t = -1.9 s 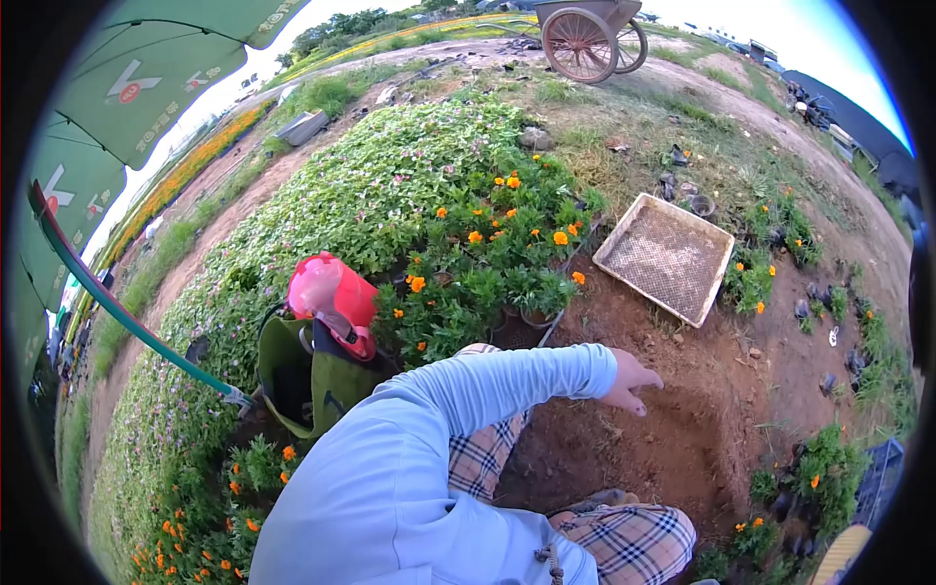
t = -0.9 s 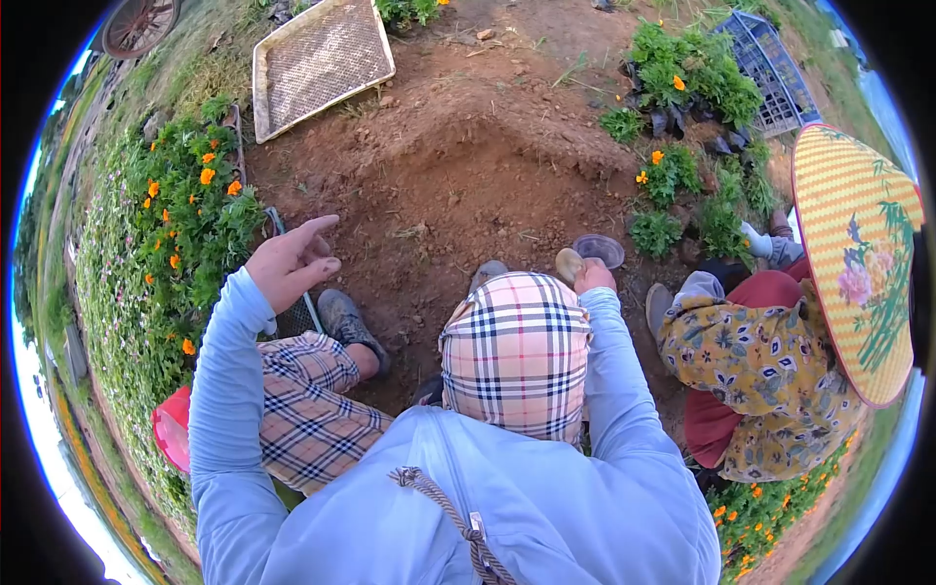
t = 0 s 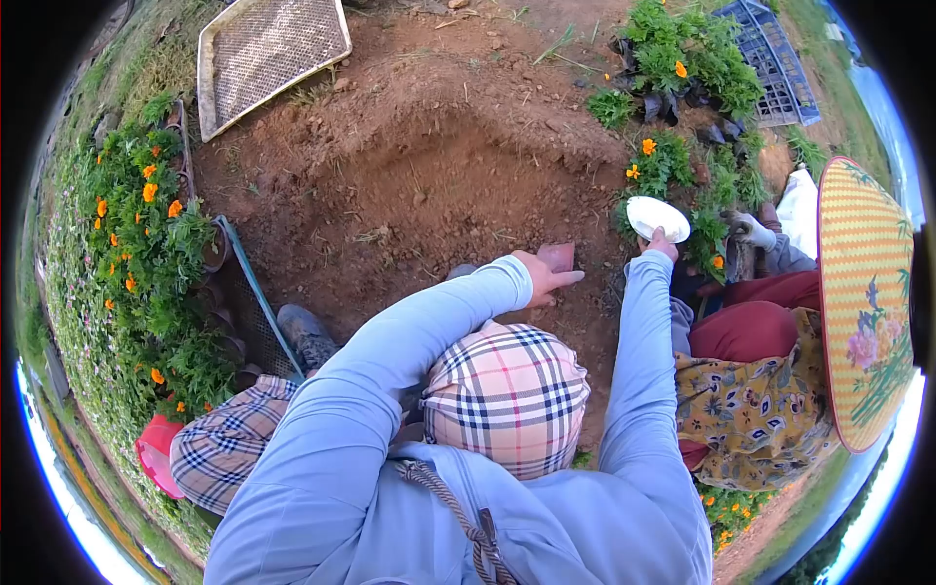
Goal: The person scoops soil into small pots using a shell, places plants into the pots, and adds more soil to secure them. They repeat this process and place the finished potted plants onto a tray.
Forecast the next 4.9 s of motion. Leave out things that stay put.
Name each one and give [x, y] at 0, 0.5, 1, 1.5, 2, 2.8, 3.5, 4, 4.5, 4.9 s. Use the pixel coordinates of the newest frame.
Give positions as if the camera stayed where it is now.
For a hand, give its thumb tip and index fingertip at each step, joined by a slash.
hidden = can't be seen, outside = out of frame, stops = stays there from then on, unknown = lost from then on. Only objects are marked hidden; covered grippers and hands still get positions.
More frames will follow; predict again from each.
pearly shell scoop: [658, 219] [597, 236] [488, 229] [463, 269] [533, 220] [497, 219] [530, 227] [543, 205] [481, 240] [496, 250]
small brown plastic pot: [556, 259] [489, 240] [415, 247] [434, 244] [443, 255] [422, 242] [435, 248] [420, 253] [427, 256] [257, 268]
leafy green seedling: [629, 219] [537, 207] [408, 216] [425, 258] [412, 248] [442, 253] [467, 245] [421, 219] [420, 220] [223, 289]
left hand: [549, 300]/[572, 274] [483, 255]/[476, 246] [426, 249]/[416, 229] [419, 254]/[413, 239] [417, 277]/[415, 268] [430, 255]/[430, 227] [438, 255]/[432, 232] [416, 238]/[411, 238] [418, 234]/[422, 233] [263, 292]/[270, 284]
right hand: [658, 227]/[660, 231] [605, 243]/[605, 227] [499, 232]/[493, 217] [474, 262]/[462, 259] [539, 227]/[534, 233] [509, 233]/[502, 229] [531, 243]/[530, 234] [541, 207]/[534, 205] [482, 247]/[483, 233] [502, 263]/[498, 259]

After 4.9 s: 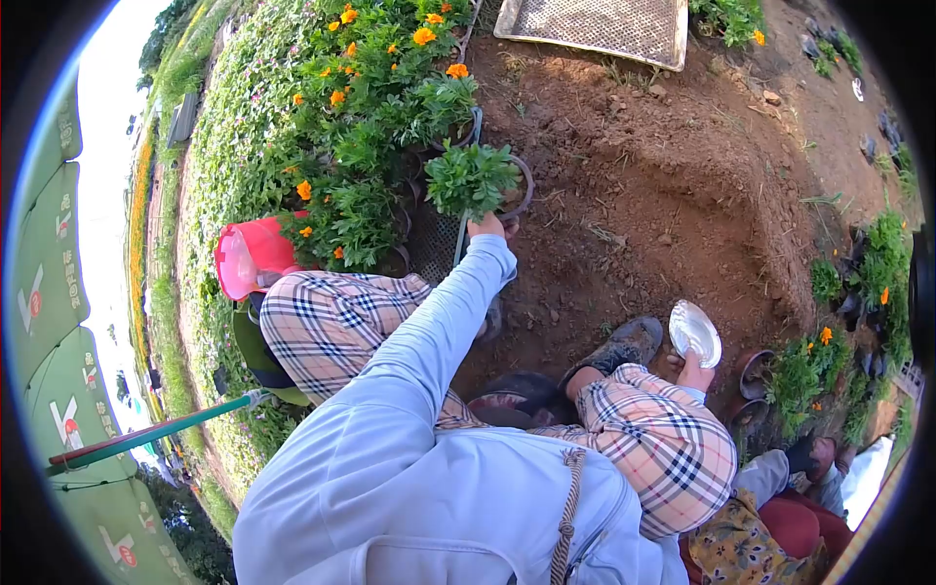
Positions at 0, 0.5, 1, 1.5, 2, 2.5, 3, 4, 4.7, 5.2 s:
pearly shell scoop: [695, 333] [680, 327] [679, 333] [685, 331] [733, 370] [645, 329] [684, 347] [701, 325] [698, 295] [689, 303]
small brown plastic pot: [509, 187] [439, 165] [436, 162] [438, 166] [438, 166] [438, 166] [438, 166] [438, 166] [438, 166] hidden
leafy green seedling: [469, 180] [405, 139] [397, 148] [402, 161] [402, 161] [402, 161] [402, 161] [402, 161] [402, 161] hidden
small pot with orange marigold: [763, 376] [763, 376] [763, 376] [763, 376] [763, 376] [673, 282] [632, 271] [644, 281] [613, 242] [449, 172]
left hand: [484, 206]/[494, 204] [432, 179]/[428, 182] [424, 174]/[428, 172] [450, 190]/[457, 202] [583, 283]/[587, 281] [649, 282]/[648, 281] [623, 292]/[620, 282] [615, 297]/[611, 295] [585, 254]/[587, 258] [444, 187]/[457, 193]
right hand: [692, 348]/[689, 341] [678, 342]/[676, 337] [680, 347]/[679, 342] [682, 343]/[678, 339] [736, 382]/[741, 374] [655, 345]/[665, 313] [685, 360]/[679, 359] [703, 337]/[698, 334] [703, 309]/[696, 304] [691, 316]/[684, 312]

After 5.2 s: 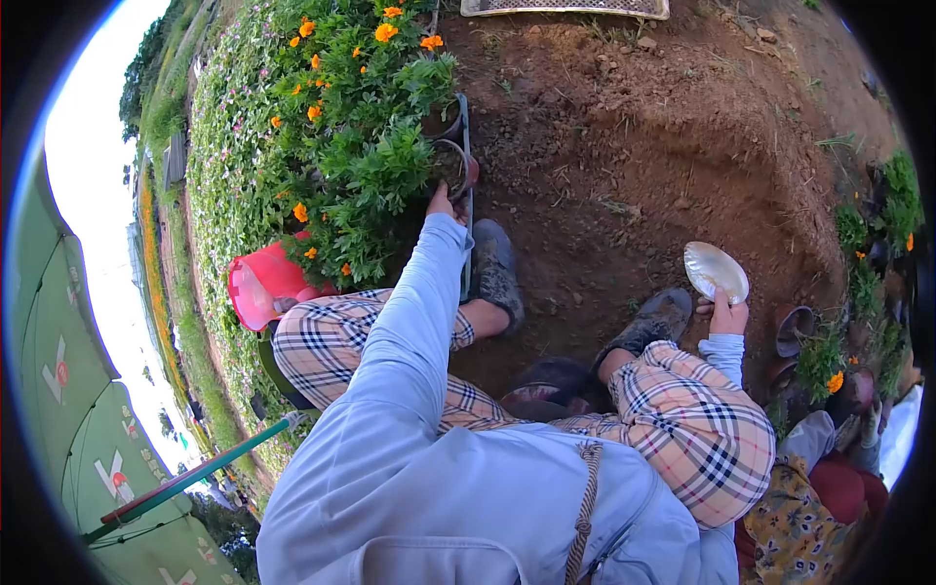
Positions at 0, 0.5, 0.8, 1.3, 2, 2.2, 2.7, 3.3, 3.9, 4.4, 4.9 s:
pearly shell scoop: [717, 273] [721, 280] [728, 282] [711, 230] [764, 212] [738, 91] [721, 269] [765, 264] [730, 293] [737, 313] [750, 320]
small pot with orange marigold: [442, 168] [435, 154] [444, 152] [440, 156] [357, 226] hidden hidden hidden hidden hidden hidden
left hand: [441, 183]/[455, 187] [425, 167]/[437, 163] [436, 171]/[446, 169] [440, 165]/[448, 171] [380, 144]/[370, 124] [498, 150]/[490, 117] [516, 239]/[523, 197] [528, 260]/[533, 206] [557, 270]/[566, 215] [569, 262]/[567, 213] unknown
right hand: [721, 287]/[713, 283] [726, 294]/[718, 289] [731, 297]/[724, 292] [725, 242]/[716, 244] [771, 233]/[758, 218] [812, 170]/[778, 96] [740, 286]/[751, 255] [798, 295]/[796, 254] [770, 313]/[773, 273] [746, 316]/[773, 291] [779, 309]/[789, 280]

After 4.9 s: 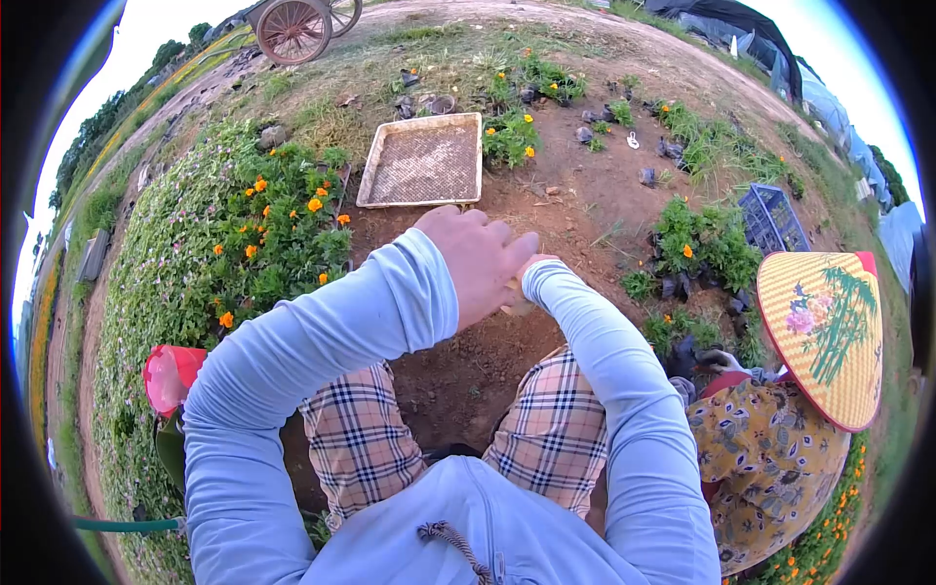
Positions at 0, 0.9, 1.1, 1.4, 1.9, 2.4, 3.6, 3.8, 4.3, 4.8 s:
pearly shell scoop: [516, 304] [520, 295] [520, 297] [521, 300] [522, 304] [523, 306] [523, 307] [524, 296] [559, 352] [587, 396]
left hand: [509, 293]/[523, 240] [453, 424]/[484, 379] unknown
right hand: [524, 286]/[530, 278] [536, 296]/[532, 285] [540, 298]/[533, 287] [537, 302]/[531, 291] [537, 302]/[532, 290] [542, 303]/[538, 293] [538, 304]/[535, 294] [538, 293]/[535, 283] [578, 381]/[582, 388] [599, 396]/[597, 397]

